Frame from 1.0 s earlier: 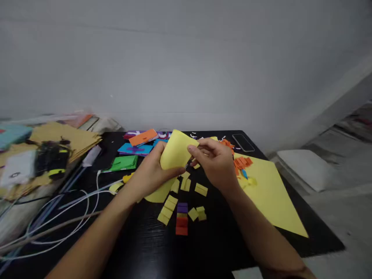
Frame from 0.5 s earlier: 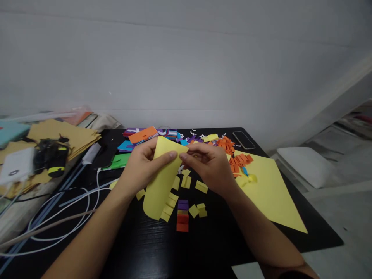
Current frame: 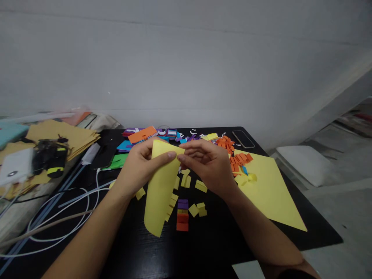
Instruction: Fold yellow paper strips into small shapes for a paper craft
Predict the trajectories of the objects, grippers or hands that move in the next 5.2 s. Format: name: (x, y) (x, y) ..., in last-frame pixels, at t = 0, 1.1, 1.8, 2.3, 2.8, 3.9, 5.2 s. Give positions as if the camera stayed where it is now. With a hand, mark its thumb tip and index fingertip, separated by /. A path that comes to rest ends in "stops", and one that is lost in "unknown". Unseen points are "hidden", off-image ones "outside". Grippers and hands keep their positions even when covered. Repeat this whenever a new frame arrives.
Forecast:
long folded yellow paper strip: (161, 184) (156, 194) (158, 192) (162, 182) (166, 182) (180, 168) (178, 179)
left hand: (177, 152)/(174, 152) (177, 157)/(174, 161) (176, 156)/(172, 160) (166, 145)/(165, 148) (165, 142)/(164, 145) (179, 154)/(174, 160) (178, 157)/(173, 162)
right hand: (178, 158)/(180, 148) (181, 162)/(181, 155) (182, 159)/(181, 152) (183, 151)/(187, 154) (185, 150)/(188, 153) (201, 134)/(202, 137) (177, 157)/(179, 147)

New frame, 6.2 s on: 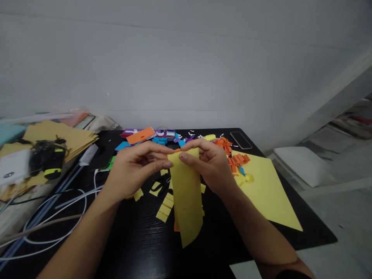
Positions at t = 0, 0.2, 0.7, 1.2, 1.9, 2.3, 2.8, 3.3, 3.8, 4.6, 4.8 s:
long folded yellow paper strip: (187, 195) (188, 194) (190, 195) (198, 191) (206, 185) (196, 185) (186, 182) (183, 176) (177, 170) (171, 173) (167, 170)
left hand: (173, 162)/(172, 153) (172, 163)/(172, 154) (171, 166)/(171, 157) (175, 166)/(177, 159) (185, 164)/(186, 158) (180, 159)/(178, 160) (172, 154)/(168, 160) (166, 152)/(162, 159) (160, 143)/(156, 147) (171, 162)/(169, 166) (171, 157)/(168, 162)
right hand: (179, 155)/(182, 151) (178, 156)/(181, 151) (177, 158)/(180, 151) (183, 159)/(185, 151) (189, 157)/(192, 151) (184, 153)/(187, 148) (186, 147)/(186, 136) (181, 150)/(182, 152) (176, 159)/(179, 161) (182, 158)/(184, 161) (187, 145)/(188, 147)

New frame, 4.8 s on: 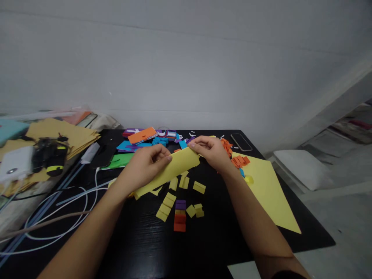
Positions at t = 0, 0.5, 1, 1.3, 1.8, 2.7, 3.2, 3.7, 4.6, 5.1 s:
long folded yellow paper strip: (169, 170) (182, 158) (185, 160) (180, 170) (155, 181) (169, 204) (166, 219) (165, 219) (170, 233) (187, 182)
left hand: (172, 157)/(169, 162) (171, 152)/(169, 159) (170, 158)/(168, 162) (178, 158)/(177, 164) (156, 167)/(156, 175) (172, 183)/(168, 193) (172, 185)/(168, 194) (170, 183)/(166, 193) (179, 192)/(175, 202) (169, 183)/(167, 188)
right hand: (188, 145)/(189, 147) (197, 136)/(198, 138) (197, 137)/(198, 139) (187, 147)/(189, 151) (182, 194)/(179, 193) (194, 161)/(185, 172) (173, 190)/(181, 197) (175, 187)/(178, 193) (176, 189)/(176, 193) (206, 159)/(205, 164)

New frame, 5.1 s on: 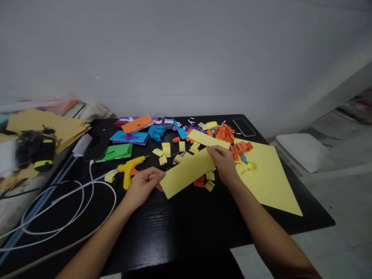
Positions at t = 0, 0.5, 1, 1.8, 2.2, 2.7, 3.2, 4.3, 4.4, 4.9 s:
long folded yellow paper strip: (187, 171) (186, 216) (184, 205) (179, 199) (170, 180) (169, 176) (173, 180) (190, 177) (194, 174) (191, 174)
left hand: (167, 174)/(166, 178) (171, 178)/(165, 186) (159, 164)/(158, 175) (164, 172)/(161, 177) (142, 157)/(147, 163) (164, 175)/(165, 178) (170, 174)/(169, 179) (177, 185)/(176, 190) (177, 185)/(176, 190) (167, 181)/(164, 188)
right hand: (207, 147)/(206, 152) (205, 214)/(178, 203) (175, 180)/(179, 187) (176, 185)/(179, 190) (184, 176)/(188, 182) (175, 189)/(167, 197) (173, 181)/(173, 186) (194, 158)/(203, 150) (197, 154)/(207, 147) (198, 154)/(202, 150)

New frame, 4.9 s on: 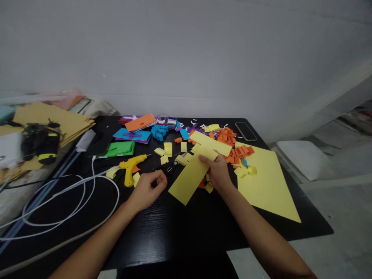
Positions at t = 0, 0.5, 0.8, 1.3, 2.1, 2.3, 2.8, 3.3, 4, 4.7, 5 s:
long folded yellow paper strip: (192, 174) (175, 200) (176, 204) (174, 209) (171, 209) (170, 208) (166, 214) (159, 219) (164, 219) (162, 217) (160, 218)
left hand: (168, 181)/(165, 187) (174, 178)/(170, 184) (173, 176)/(169, 184) (171, 174)/(167, 183) (167, 170)/(163, 180) (167, 169)/(164, 178) (169, 169)/(167, 176) (177, 181)/(170, 181) (176, 183)/(173, 179) (175, 183)/(172, 180) (175, 180)/(170, 184)
right hand: (200, 155)/(204, 151) (178, 175)/(182, 168) (178, 176)/(182, 177) (174, 180)/(179, 181) (177, 176)/(180, 176) (180, 173)/(180, 172) (176, 183)/(175, 177) (174, 186)/(177, 182) (174, 184)/(179, 176) (174, 186)/(176, 174) (174, 186)/(174, 175)

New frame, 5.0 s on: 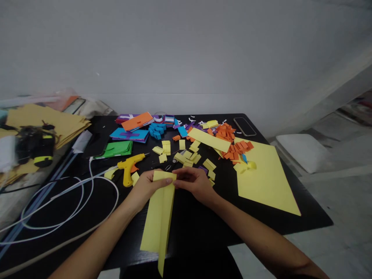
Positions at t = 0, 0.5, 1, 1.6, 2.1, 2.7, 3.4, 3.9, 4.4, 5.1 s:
long folded yellow paper strip: (160, 217) (157, 219) (155, 219) (154, 222) (154, 221) (157, 225) (157, 226) (157, 227) (155, 224) (158, 219)
left hand: (174, 179)/(169, 183) (174, 180)/(170, 183) (174, 183)/(172, 184) (174, 184)/(172, 186) (174, 185)/(171, 187) (174, 188)/(170, 190) (174, 188)/(170, 189) (175, 188)/(171, 189) (174, 184)/(169, 188) (172, 177)/(168, 183)
right hand: (173, 185)/(173, 174) (174, 186)/(172, 175) (175, 182)/(174, 177) (175, 184)/(173, 179) (174, 185)/(173, 180) (173, 187)/(172, 183) (173, 187)/(172, 183) (173, 188)/(172, 183) (175, 181)/(175, 180) (176, 177)/(178, 179)

